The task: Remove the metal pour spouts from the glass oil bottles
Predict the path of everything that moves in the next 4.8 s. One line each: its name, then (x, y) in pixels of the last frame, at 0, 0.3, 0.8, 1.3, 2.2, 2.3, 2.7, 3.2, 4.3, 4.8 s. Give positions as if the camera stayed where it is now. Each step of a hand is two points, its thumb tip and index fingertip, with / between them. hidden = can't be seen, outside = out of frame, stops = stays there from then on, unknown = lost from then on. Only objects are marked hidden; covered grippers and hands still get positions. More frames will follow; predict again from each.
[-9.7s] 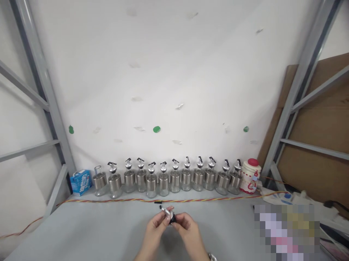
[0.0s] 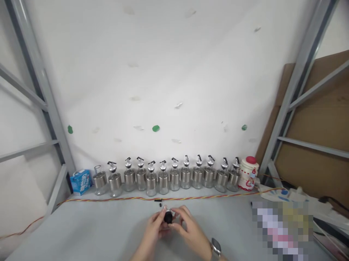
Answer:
metal pour spout with black stopper: (168, 216) (170, 224) (172, 225) (175, 230) (172, 227) (173, 228) (172, 229) (174, 214) (179, 207) (176, 215)
left hand: (166, 207)/(170, 213) (171, 214)/(169, 226) (177, 234)/(173, 230) (181, 238)/(176, 235) (170, 216)/(173, 231) (171, 218)/(172, 232) (169, 219)/(169, 232) (163, 208)/(166, 217) (160, 209)/(162, 204) (166, 209)/(165, 203)
right hand: (172, 223)/(170, 210) (169, 233)/(170, 225) (173, 240)/(175, 234) (180, 246)/(182, 239) (177, 215)/(176, 227) (176, 216)/(172, 226) (172, 220)/(171, 229) (176, 219)/(175, 215) (184, 207)/(182, 208) (180, 211)/(179, 215)

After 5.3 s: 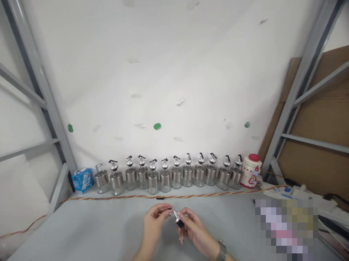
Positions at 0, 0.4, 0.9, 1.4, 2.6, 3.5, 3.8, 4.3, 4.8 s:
metal pour spout with black stopper: (179, 220) (179, 220) (177, 220) (180, 225) (184, 212) (186, 211) (187, 210) (187, 210) (180, 220)
black flip lever for spout: (160, 198) (160, 198) (160, 198) (160, 198) (160, 198) hidden hidden (161, 214) (169, 212)
small black spout tip cap: hidden hidden (169, 216) hidden (177, 204) (183, 204) (186, 200) (185, 198) (176, 209)
left hand: (170, 209)/(168, 206) (169, 212)/(171, 210) (167, 216)/(171, 215) (176, 225)/(175, 208) (168, 205)/(173, 200) (160, 208)/(164, 208) (160, 208)/(165, 207) (161, 210)/(163, 211) (168, 206)/(168, 204)
right hand: (181, 214)/(181, 218) (180, 215)/(181, 219) (177, 222)/(179, 221) (181, 218)/(178, 222) (190, 206)/(181, 207) (183, 211)/(184, 211) (187, 206)/(186, 210) (189, 202)/(184, 208) (181, 215)/(179, 215)

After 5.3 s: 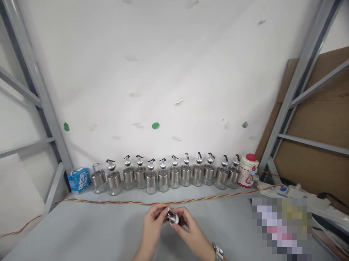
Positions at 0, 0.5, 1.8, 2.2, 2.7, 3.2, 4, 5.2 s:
metal pour spout with black stopper: (174, 218) (183, 214) (178, 214) (178, 214) (166, 214) (168, 218) (168, 224) (170, 222)
black flip lever for spout: (167, 215) (165, 216) (164, 211) (168, 215) (172, 220) (177, 225) (177, 224) (178, 221)
small black spout tip cap: (177, 207) (179, 205) (175, 207) (175, 204) (168, 209) (171, 213) hidden hidden
left hand: (169, 208)/(169, 207) (167, 207)/(168, 205) (168, 209)/(170, 207) (176, 216)/(182, 222) (171, 218)/(175, 220) (172, 225)/(173, 227) (178, 230)/(174, 233) (177, 227)/(175, 204)
right hand: (173, 225)/(174, 217) (182, 204)/(180, 211) (180, 209)/(179, 208) (182, 207)/(182, 210) (178, 215)/(177, 215) (177, 214)/(179, 223) (178, 217)/(179, 225) (183, 213)/(186, 221)

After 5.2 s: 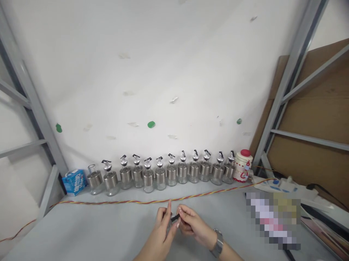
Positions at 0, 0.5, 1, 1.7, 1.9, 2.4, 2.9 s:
left hand: (174, 224)/(172, 202) (174, 224)/(175, 203) (170, 221)/(175, 218) (170, 216)/(172, 224) (170, 216)/(171, 225) (172, 214)/(173, 224) (173, 212)/(170, 223)
right hand: (180, 210)/(183, 217) (179, 210)/(182, 218) (179, 211)/(179, 219) (177, 212)/(177, 209) (177, 212)/(172, 206) (176, 212)/(172, 203) (177, 204)/(176, 233)

